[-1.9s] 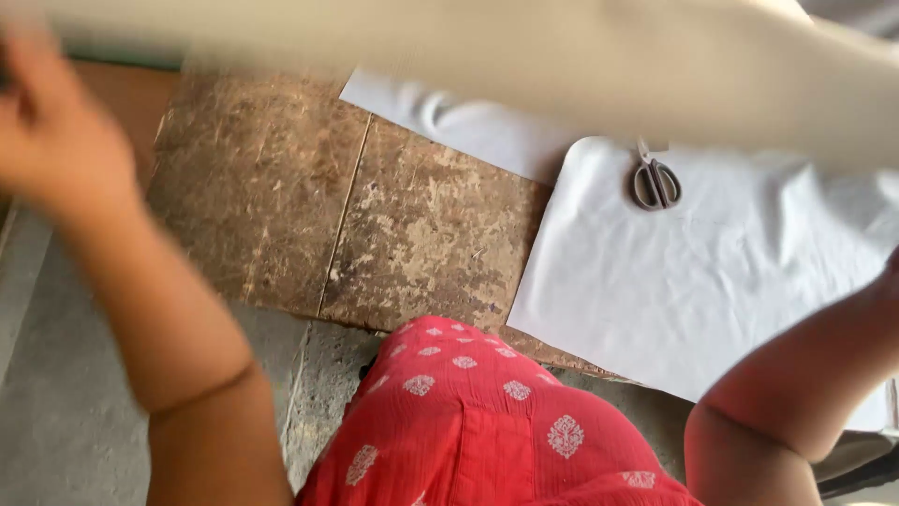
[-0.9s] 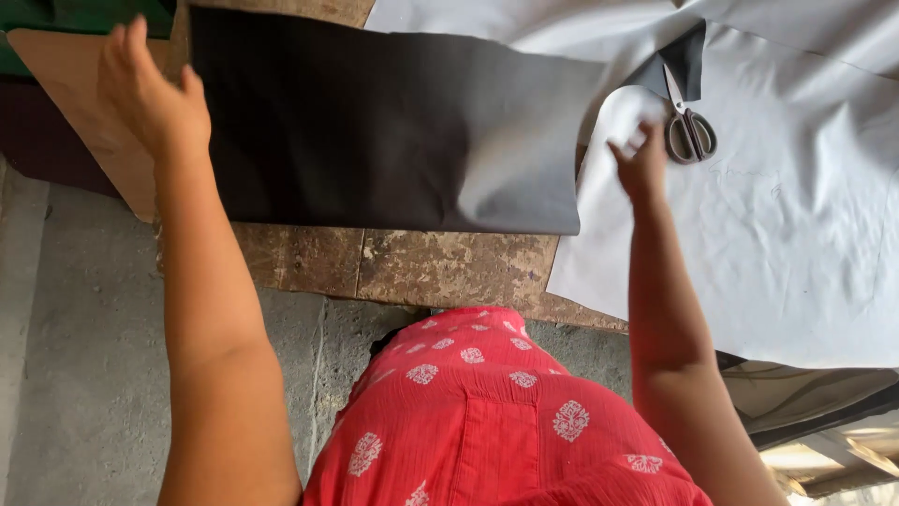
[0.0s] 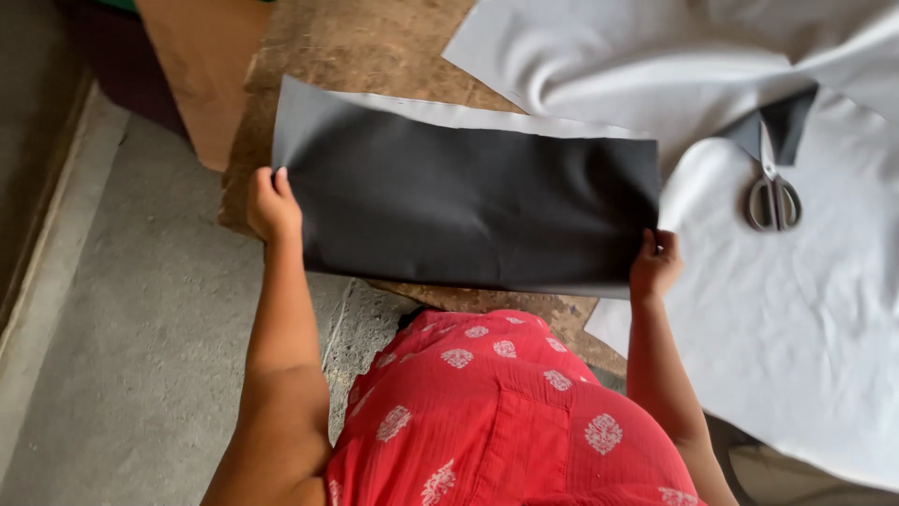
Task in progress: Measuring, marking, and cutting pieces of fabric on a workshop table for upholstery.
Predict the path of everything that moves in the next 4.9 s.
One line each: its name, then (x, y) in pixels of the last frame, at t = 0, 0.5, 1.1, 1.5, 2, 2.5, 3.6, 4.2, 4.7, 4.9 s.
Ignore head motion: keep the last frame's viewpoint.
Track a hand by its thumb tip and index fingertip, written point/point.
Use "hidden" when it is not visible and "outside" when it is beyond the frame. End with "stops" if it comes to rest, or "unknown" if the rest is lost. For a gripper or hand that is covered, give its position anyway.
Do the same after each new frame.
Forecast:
black fabric piece with white backing: (466, 197) (461, 177) (428, 244) (464, 292) (505, 265) (420, 132) (825, 233) stops
black fabric piece with white backing: (780, 309) (780, 309) (780, 309) (780, 309) (780, 309) (780, 309) (843, 280) (770, 261) (658, 185) (606, 151)
dark-handled scissors: (770, 190) (770, 190) (770, 190) (770, 190) (770, 190) (770, 190) (780, 165) (831, 342) (727, 251) (760, 315)
left hand: (281, 167)/(271, 168) (279, 163)/(271, 169) (288, 233)/(260, 249) (487, 213)/(485, 207) (458, 207)/(452, 205) (356, 142)/(330, 118) (649, 275)/(627, 255) (653, 125)/(647, 126) unknown
right hand: (647, 228)/(650, 231) (631, 207)/(638, 217) (523, 227)/(521, 212) (457, 296)/(464, 247) (481, 312)/(481, 294) (574, 332)/(571, 312) (740, 194)/(760, 182) (798, 372)/(825, 362) (717, 287)/(729, 266) (759, 343)/(744, 318)

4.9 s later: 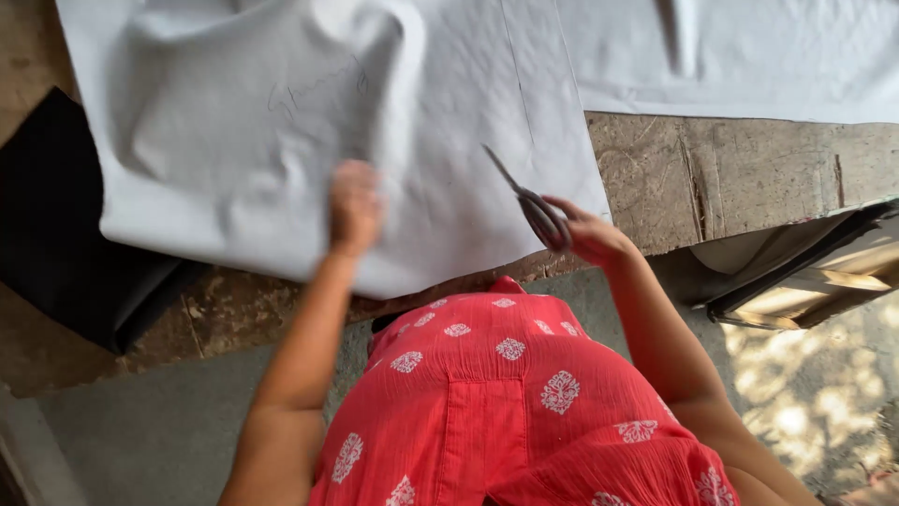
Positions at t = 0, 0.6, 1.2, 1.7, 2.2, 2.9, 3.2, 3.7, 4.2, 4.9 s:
black fabric piece with white backing: (323, 126) (358, 157) (366, 159) (361, 171) (372, 173) (362, 178) (359, 180) (354, 175) (368, 180) (419, 171)
dark-handled scissors: (534, 208) (593, 302) (593, 298) (592, 303) (590, 290) (586, 251) (588, 245) (579, 235) (584, 213) (606, 181)
left hand: (377, 194)/(368, 176) (543, 259)/(543, 234) (549, 259)/(545, 262) (552, 269)/(547, 269) (566, 289)/(557, 286) (575, 301)/(565, 299) (560, 293)/(560, 286) (552, 281)/(560, 239) (549, 283)/(566, 244) (568, 295)/(566, 263)
right hand: (551, 232)/(543, 205) (572, 315)/(572, 294) (562, 296)/(560, 297) (568, 292)/(565, 302) (564, 272)/(564, 285) (556, 219)/(572, 226) (562, 218)/(565, 232) (566, 205)/(566, 217) (567, 175)/(565, 185) (573, 142)/(570, 157)

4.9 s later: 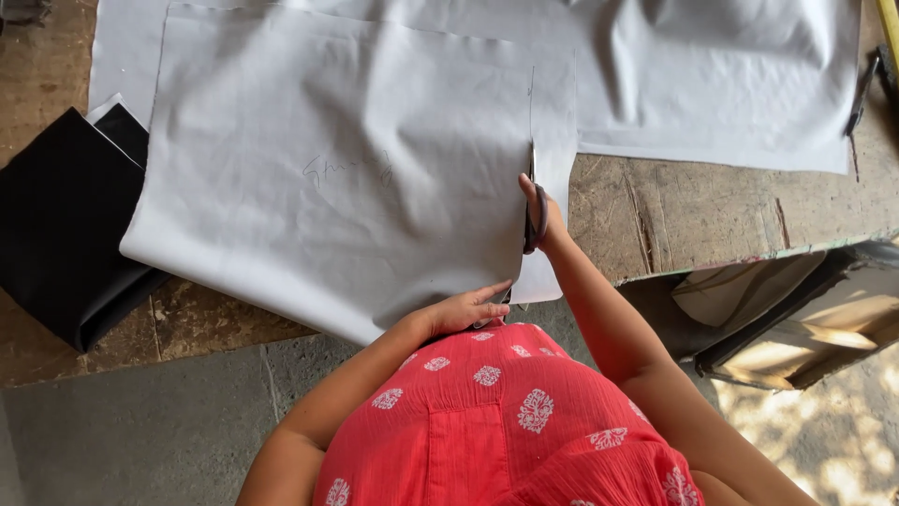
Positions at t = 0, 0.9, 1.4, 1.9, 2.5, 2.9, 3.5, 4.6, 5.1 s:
black fabric piece with white backing: (344, 169) (354, 158) (358, 145) (361, 137) (372, 150) (374, 158) (418, 191) (416, 154) (422, 171)
dark-handled scissors: (534, 200) (538, 133) (541, 109) (541, 79) (590, 48) (632, 82) stops
left hand: (510, 311)/(514, 284) (495, 281)/(503, 263) (481, 261)/(488, 244) (442, 252)/(456, 236) (453, 279)/(466, 263) (586, 232)/(582, 197) (328, 292)/(369, 263) (237, 201)/(206, 205) (264, 254)/(257, 260)
right hand: (515, 169)/(522, 187) (524, 99)/(527, 126) (526, 71)/(523, 100) (532, 47)/(533, 73) (578, 4)/(586, 37) (544, 223)/(523, 194) (606, 296)/(602, 295) (599, 208)/(610, 212) (618, 216)/(637, 222)

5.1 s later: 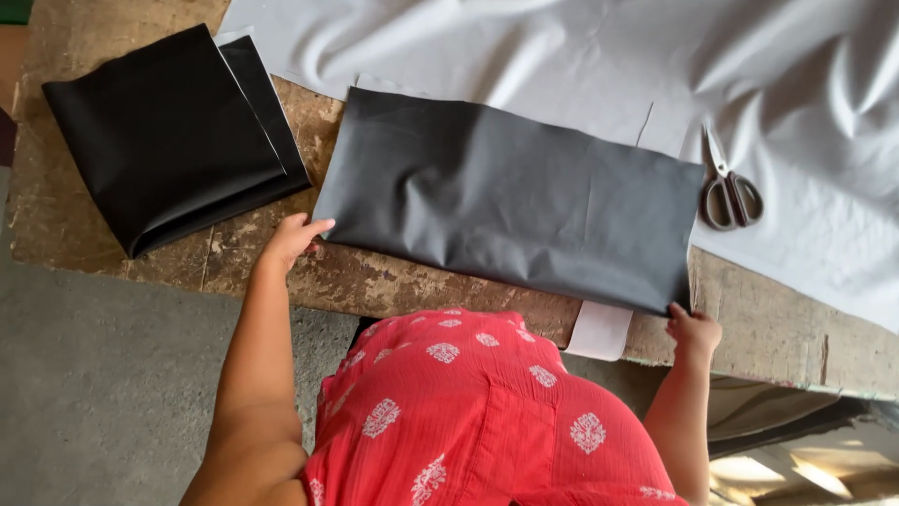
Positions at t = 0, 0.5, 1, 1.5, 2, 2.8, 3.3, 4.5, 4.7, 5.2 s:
black fabric piece with white backing: (171, 138) (171, 138) (171, 138) (171, 138) (171, 138) (23, 91) hidden hidden hidden hidden
black fabric piece with white backing: (508, 197) (556, 216) (573, 243) (477, 198) (176, 107) (129, 31) hidden hidden hidden hidden
large white fabric sheet: (646, 77) (646, 77) (646, 77) (646, 77) (646, 77) (646, 77) (646, 77) (646, 77) (682, 26) outside
left hand: (333, 225)/(322, 227) (412, 188)/(396, 172) (490, 223)/(491, 236) (439, 166)/(440, 127) (115, 171)/(80, 169) (30, 18)/(46, 18) unknown
right hand: (675, 301)/(689, 312) (543, 300)/(564, 261) (501, 312)/(500, 319) (399, 296)/(400, 291) (423, 251)/(417, 239) (451, 211)/(450, 195) (445, 205)/(446, 192) (642, 295)/(664, 299) (715, 327)/(724, 331) (871, 307)/(877, 306)

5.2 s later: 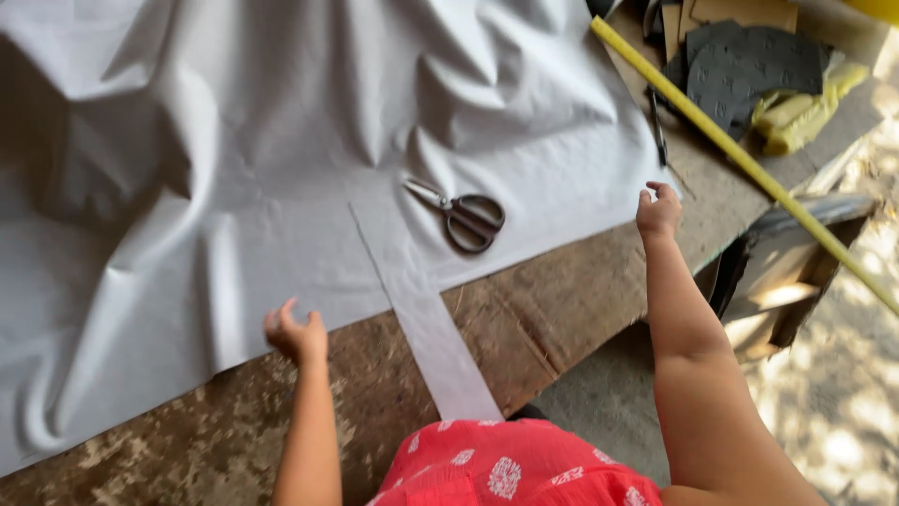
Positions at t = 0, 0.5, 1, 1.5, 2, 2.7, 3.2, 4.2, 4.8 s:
dark-handled scissors: (464, 216) (464, 216) (464, 216) (464, 216) (464, 216) (464, 216) (464, 216) (540, 233) (636, 166)
large white fabric sheet: (295, 176) (309, 172) (303, 183) (307, 177) (286, 238) (317, 304) (317, 296) (336, 235) (341, 247)
narrow fabric strip: (435, 344) (435, 344) (435, 344) (420, 326) (450, 373) (547, 413) (581, 361) stops
black pen: (657, 129) (643, 139) (462, 263) (416, 368) (453, 394) (592, 420) (511, 264) (535, 224) (637, 152)
left hand: (309, 314)/(290, 303) (207, 364)/(207, 389) (230, 347)/(224, 360) (288, 377)/(299, 388) (309, 444)/(324, 456) outside/(275, 504) outside (202, 490)/(204, 495) (209, 469)/(201, 465)
right hand: (645, 188)/(649, 183) (647, 154)/(653, 145) (468, 279)/(479, 262) (427, 392)/(437, 335) (455, 411)/(474, 363) (605, 444)/(605, 418) (521, 277)/(522, 259) (534, 240)/(539, 232) (630, 169)/(646, 163)

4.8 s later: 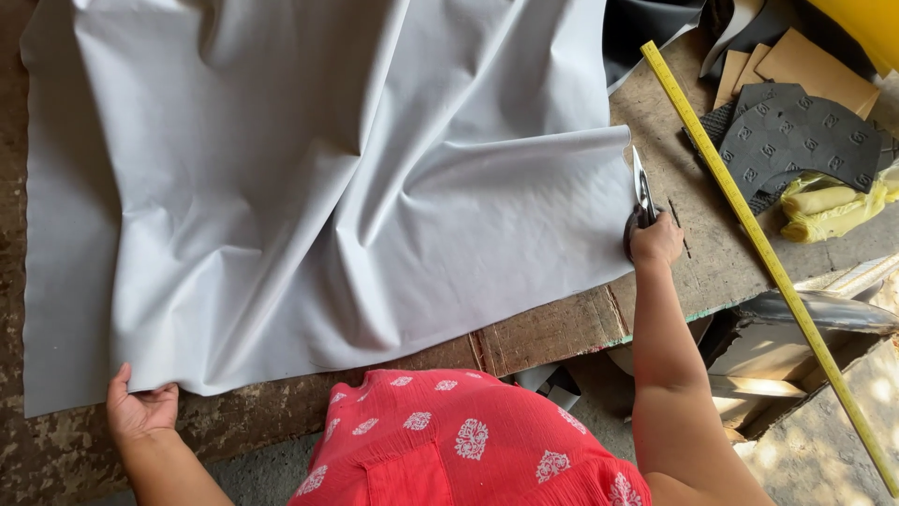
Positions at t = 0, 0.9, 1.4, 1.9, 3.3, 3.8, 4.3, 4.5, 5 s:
dark-handled scissors: (642, 211) (557, 238) (509, 254) (476, 262) hidden hidden (440, 234) stops
large white fabric sheet: (323, 197) (450, 214) (380, 242) (380, 181) (276, 180) (227, 151) (248, 215) (247, 244) (170, 272)
black pen: (648, 197) (558, 226) (506, 243) (498, 292) (338, 83) (357, 37) (319, 139) (220, 238) (147, 305)
left hand: (128, 361)/(125, 355) (118, 403)/(98, 440) outside (68, 151)/(46, 146) unknown

